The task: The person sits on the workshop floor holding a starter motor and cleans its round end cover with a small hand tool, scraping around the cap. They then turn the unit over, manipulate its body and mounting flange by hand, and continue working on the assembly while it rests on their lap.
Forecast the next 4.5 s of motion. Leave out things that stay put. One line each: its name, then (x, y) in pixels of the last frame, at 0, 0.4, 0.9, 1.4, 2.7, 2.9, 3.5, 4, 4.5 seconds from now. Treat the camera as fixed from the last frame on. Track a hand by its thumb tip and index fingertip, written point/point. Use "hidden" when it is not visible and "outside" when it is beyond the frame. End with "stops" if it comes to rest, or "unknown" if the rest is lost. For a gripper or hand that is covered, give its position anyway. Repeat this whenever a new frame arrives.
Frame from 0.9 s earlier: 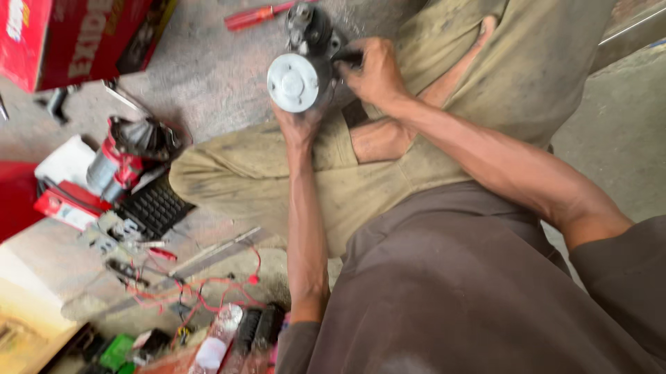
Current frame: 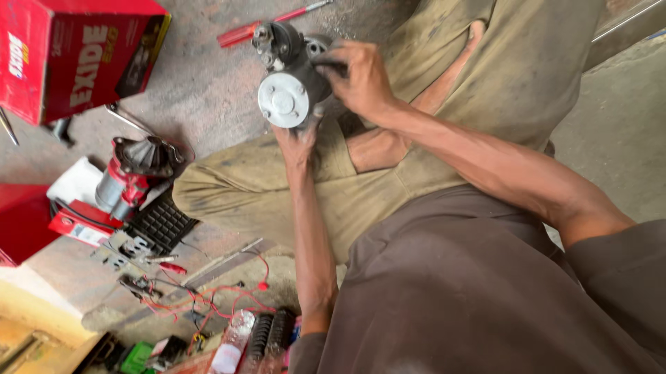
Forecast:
left hand: (320, 111)/(290, 91) (321, 115)/(290, 94) (323, 114)/(290, 95) (326, 118)/(300, 101) (329, 99)/(269, 76) (326, 97)/(265, 73) (294, 66)/(254, 5) (244, 40)/(241, 32) (243, 54)/(231, 44)
right hand: (324, 68)/(323, 57) (321, 68)/(311, 58) (317, 61)/(313, 48) (310, 52)/(334, 10) (320, 52)/(326, 40) (317, 46)/(329, 39) (326, 59)/(328, 53) (310, 47)/(313, 38) (315, 44)/(319, 37)

